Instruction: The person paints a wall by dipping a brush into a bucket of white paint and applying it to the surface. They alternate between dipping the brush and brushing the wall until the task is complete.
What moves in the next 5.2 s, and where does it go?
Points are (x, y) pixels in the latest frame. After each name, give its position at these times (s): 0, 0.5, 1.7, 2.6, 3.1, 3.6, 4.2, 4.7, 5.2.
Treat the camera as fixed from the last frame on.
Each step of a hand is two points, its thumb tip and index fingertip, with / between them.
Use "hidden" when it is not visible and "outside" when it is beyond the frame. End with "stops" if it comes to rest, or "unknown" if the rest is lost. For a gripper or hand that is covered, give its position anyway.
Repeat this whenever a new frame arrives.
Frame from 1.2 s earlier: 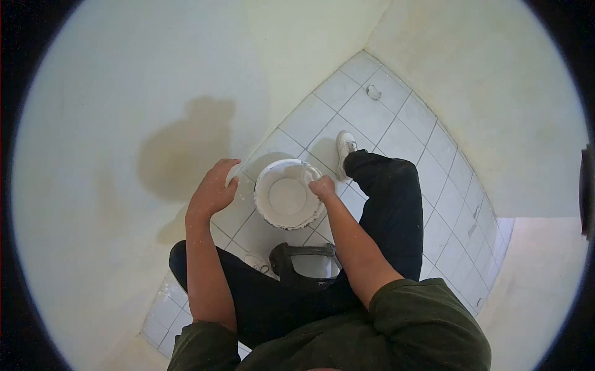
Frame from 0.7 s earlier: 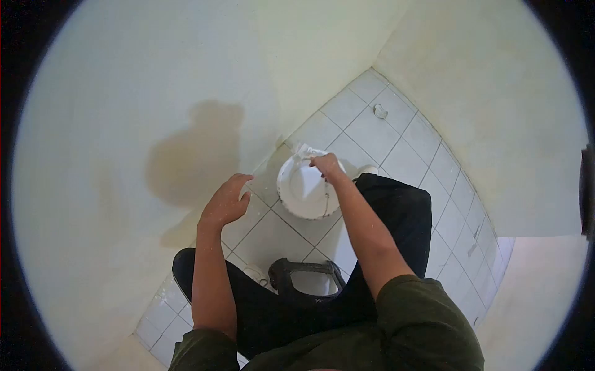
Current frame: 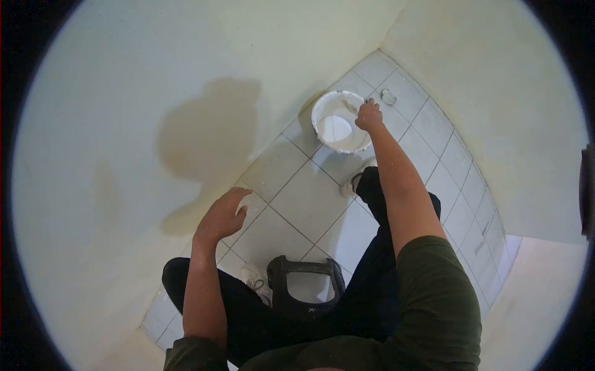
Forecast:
paint brush: (352, 108) (369, 120) (361, 118) (352, 116) (353, 115) (349, 116) (350, 113) (352, 116) (339, 120)
dark plastic stool: (305, 284) (305, 284) (321, 251) (330, 194) (341, 191) stops
left hand: (244, 209)/(249, 193) (263, 223)/(270, 207) (348, 266)/(337, 271) (341, 198)/(340, 200) (343, 169)/(337, 157) (355, 166)/(344, 147) (345, 158)/(340, 141) (354, 157)/(351, 141) (355, 147)/(349, 127)
right hand: (359, 119)/(364, 112) (381, 133)/(387, 133) (368, 130)/(375, 133) (355, 120)/(355, 127) (353, 122)/(352, 128) (350, 121)/(351, 128) (358, 120)/(362, 128) (359, 119)/(361, 126) (339, 123)/(342, 122)

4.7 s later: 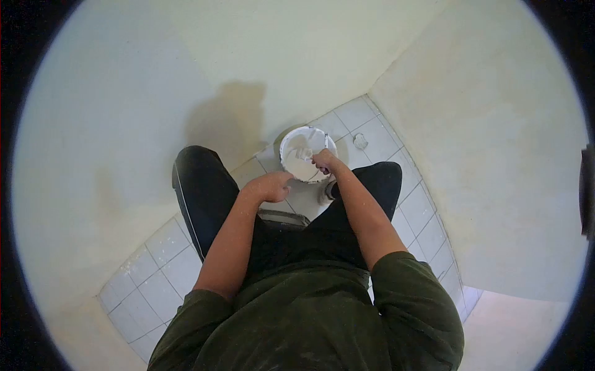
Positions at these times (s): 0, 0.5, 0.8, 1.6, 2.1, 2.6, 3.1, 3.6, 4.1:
paint brush: (308, 156) (302, 156) (301, 157) (303, 162) (296, 161) (304, 156) (293, 172) (291, 172) (303, 157)
left hand: (288, 190)/(292, 177) (292, 183)/(293, 166) (291, 179)/(292, 163) (289, 179)/(291, 166) (288, 180)/(288, 168) (289, 184)/(289, 170) (289, 182)/(289, 168) (286, 182)/(285, 170) (290, 178)/(299, 171)
right hand: (312, 159)/(314, 165) (301, 159)/(304, 159) (299, 162)/(298, 164) (303, 170)/(306, 167) (298, 159)/(300, 159) (302, 162)/(303, 163) (295, 180)/(297, 177) (289, 182)/(291, 181) (302, 163)/(298, 161)

